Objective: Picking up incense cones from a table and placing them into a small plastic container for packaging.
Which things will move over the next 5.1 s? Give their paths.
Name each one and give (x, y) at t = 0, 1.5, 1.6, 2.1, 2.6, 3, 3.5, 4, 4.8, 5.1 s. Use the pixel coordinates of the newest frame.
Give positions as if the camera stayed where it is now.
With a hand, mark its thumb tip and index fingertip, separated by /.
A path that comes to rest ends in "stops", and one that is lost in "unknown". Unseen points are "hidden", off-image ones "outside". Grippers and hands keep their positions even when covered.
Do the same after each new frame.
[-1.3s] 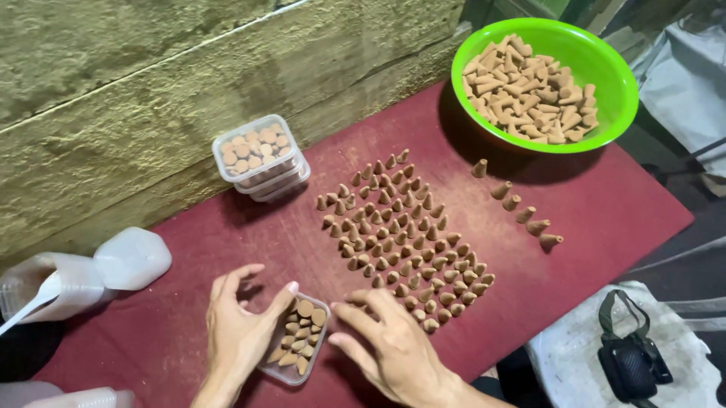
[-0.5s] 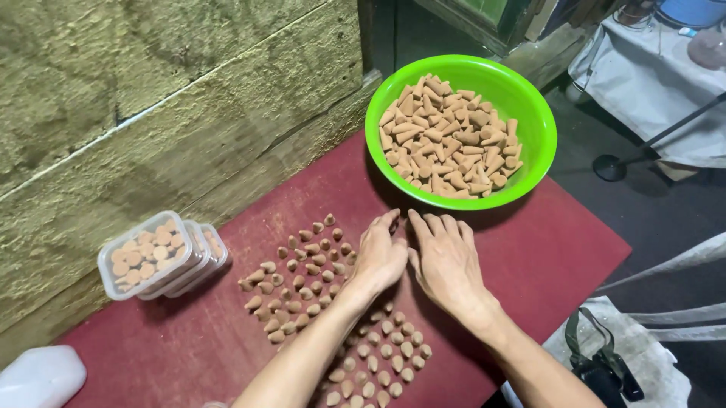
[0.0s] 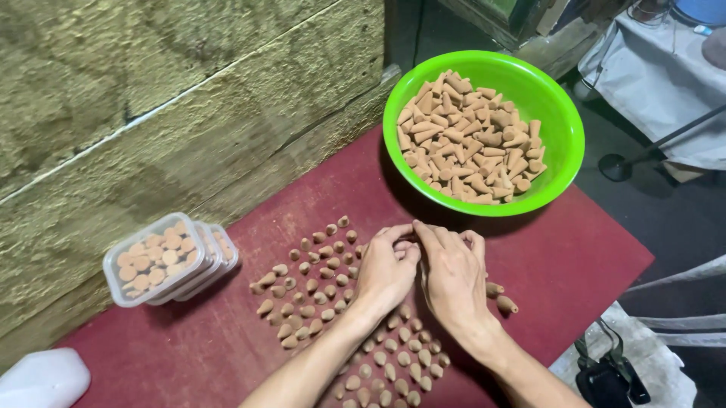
left hand: (416, 249)/(417, 228) outside outside outside outside outside outside outside (442, 287)/(445, 245) (437, 292)/(442, 249)
right hand: (427, 255)/(416, 227) outside outside outside outside outside outside outside (446, 265)/(456, 247) (444, 263)/(446, 255)

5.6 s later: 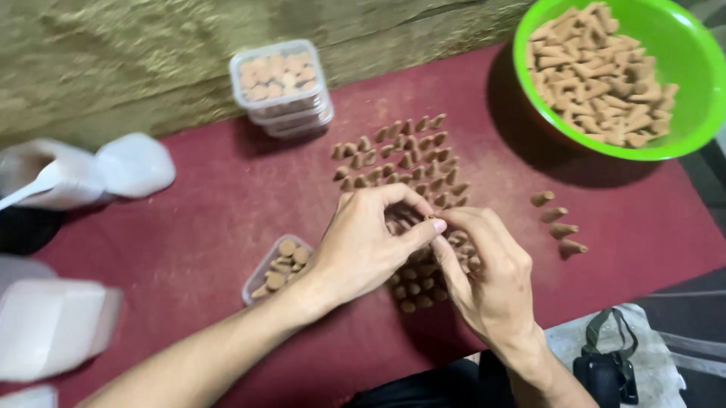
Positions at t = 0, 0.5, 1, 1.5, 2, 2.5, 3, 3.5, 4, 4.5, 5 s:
brown incense cone: (436, 221) (280, 292) (269, 305) hidden hidden hidden hidden hidden hidden hidden hidden
left hand: (439, 224)/(436, 223) (273, 290)/(272, 295) (274, 347)/(268, 290) (267, 337)/(264, 295) (261, 338)/(260, 301) (263, 333)/(262, 301) (257, 329)/(259, 302) (260, 324)/(263, 303) (260, 326)/(262, 304) (262, 327)/(261, 301) (274, 341)/(263, 296)
right hand: (435, 237)/(438, 218) (282, 307)/(292, 289) (267, 320)/(268, 308) (271, 321)/(272, 305) (276, 316)/(280, 306) (275, 310)/(275, 303) (274, 311)/(277, 309) (278, 311)/(276, 305) (282, 310)/(281, 305) (266, 312)/(271, 297) (287, 315)/(300, 313)

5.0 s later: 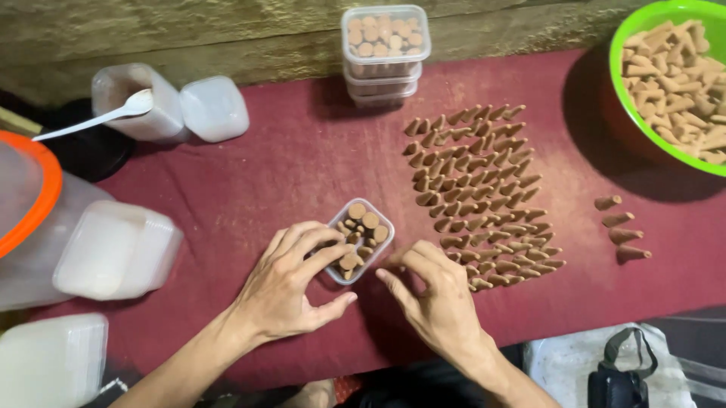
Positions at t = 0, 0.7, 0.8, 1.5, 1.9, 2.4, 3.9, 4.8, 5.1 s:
brown incense cone: (607, 203) (607, 203) (607, 203) (607, 193) (508, 200) (378, 228) hidden hidden hidden
left hand: (353, 295)/(350, 250) (633, 238)/(641, 210) (641, 222)/(641, 195) (618, 199)/(613, 191) (511, 201)/(504, 198) (367, 224)/(373, 222) (332, 263)/(340, 245) (511, 273)/(519, 252) (608, 259)/(630, 234)
right hand: (376, 270)/(388, 270) (626, 223)/(643, 213) (625, 220)/(644, 206) (604, 202)/(614, 190) (507, 209)/(516, 189) (371, 242)/(378, 222) (342, 247)/(338, 243) (527, 245)/(536, 236) (630, 233)/(647, 218)

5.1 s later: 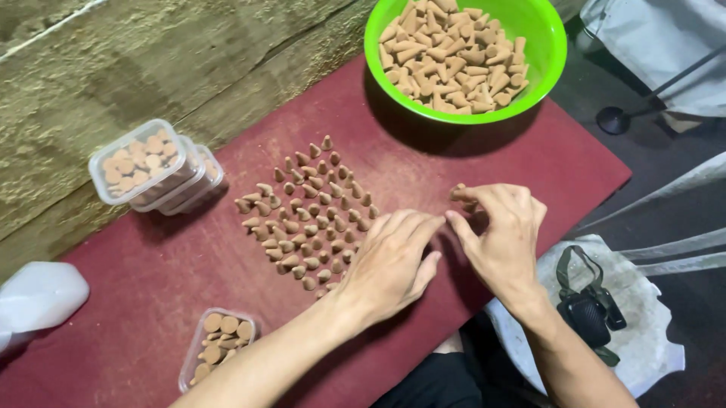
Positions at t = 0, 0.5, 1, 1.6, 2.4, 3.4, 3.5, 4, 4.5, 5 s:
brown incense cone: (458, 192) (433, 204) (397, 220) (250, 326) (226, 355) hidden hidden hidden hidden hidden
left hand: (437, 255)/(444, 222) (444, 221)/(454, 187) (388, 224)/(390, 211) (230, 331)/(233, 320) (200, 391)/(205, 376) (213, 395)/(211, 371) (212, 395)/(211, 371) (212, 399)/(204, 386) (259, 385)/(246, 364) (430, 280)/(436, 243)
right hand: (451, 216)/(454, 198) (458, 197)/(459, 184) (394, 220)/(390, 211) (240, 349)/(239, 324) (215, 383)/(214, 367) (233, 373)/(218, 363) (231, 380)/(217, 365) (227, 389)/(221, 365) (264, 372)/(259, 347) (464, 222)/(472, 216)

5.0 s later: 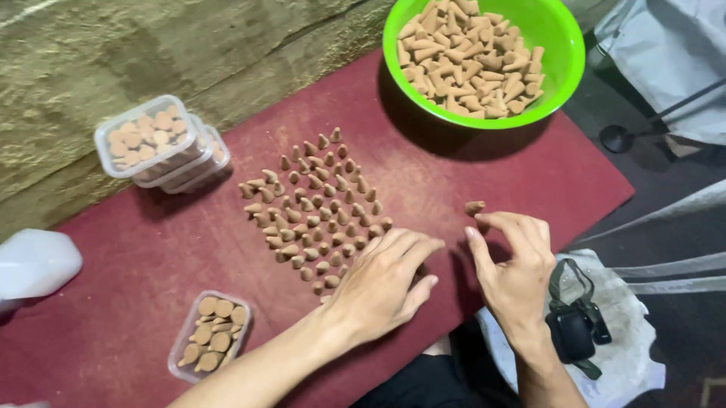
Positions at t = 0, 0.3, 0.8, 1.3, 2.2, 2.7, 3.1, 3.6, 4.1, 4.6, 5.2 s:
brown incense cone: (473, 209) (473, 209) (424, 226) (350, 253) (185, 330) (184, 334) hidden hidden hidden hidden hidden
left hand: (432, 282)/(441, 245) (462, 252)/(472, 206) (454, 254)/(470, 207) (313, 290)/(342, 252) (159, 345)/(184, 326) (206, 371)/(199, 350) (206, 373)/(199, 353) (196, 375)/(188, 348) (191, 376)/(184, 356) (187, 379)/(179, 358) (196, 377)/(193, 348)
right hand: (470, 227)/(478, 221) (475, 219)/(490, 195) (470, 215)/(473, 201) (341, 260)/(353, 251) (185, 355)/(170, 329) (184, 346)/(168, 333) (194, 342)/(177, 325) (203, 336)/(200, 327) (208, 335)/(201, 323) (209, 331)/(215, 328) (208, 332)/(209, 325)

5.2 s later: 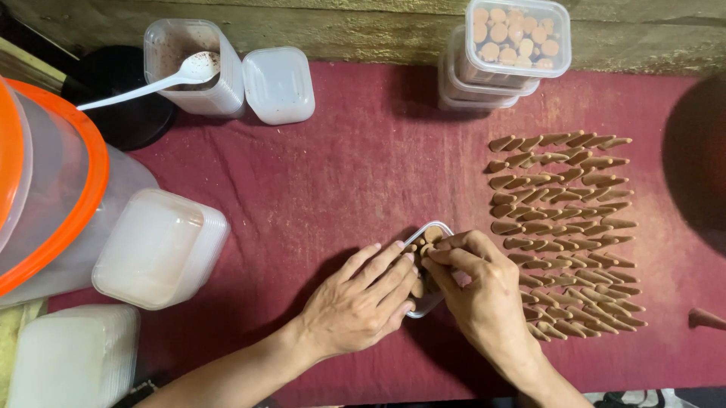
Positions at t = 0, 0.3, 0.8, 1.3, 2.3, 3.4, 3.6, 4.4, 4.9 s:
left hand: (414, 302)/(416, 271) (413, 282)/(416, 262) (396, 275)/(426, 234) (411, 276)/(425, 238) (413, 270)/(414, 225) (399, 264)/(408, 236) (399, 262)/(407, 237) (412, 273)/(434, 231) (409, 274)/(405, 283)

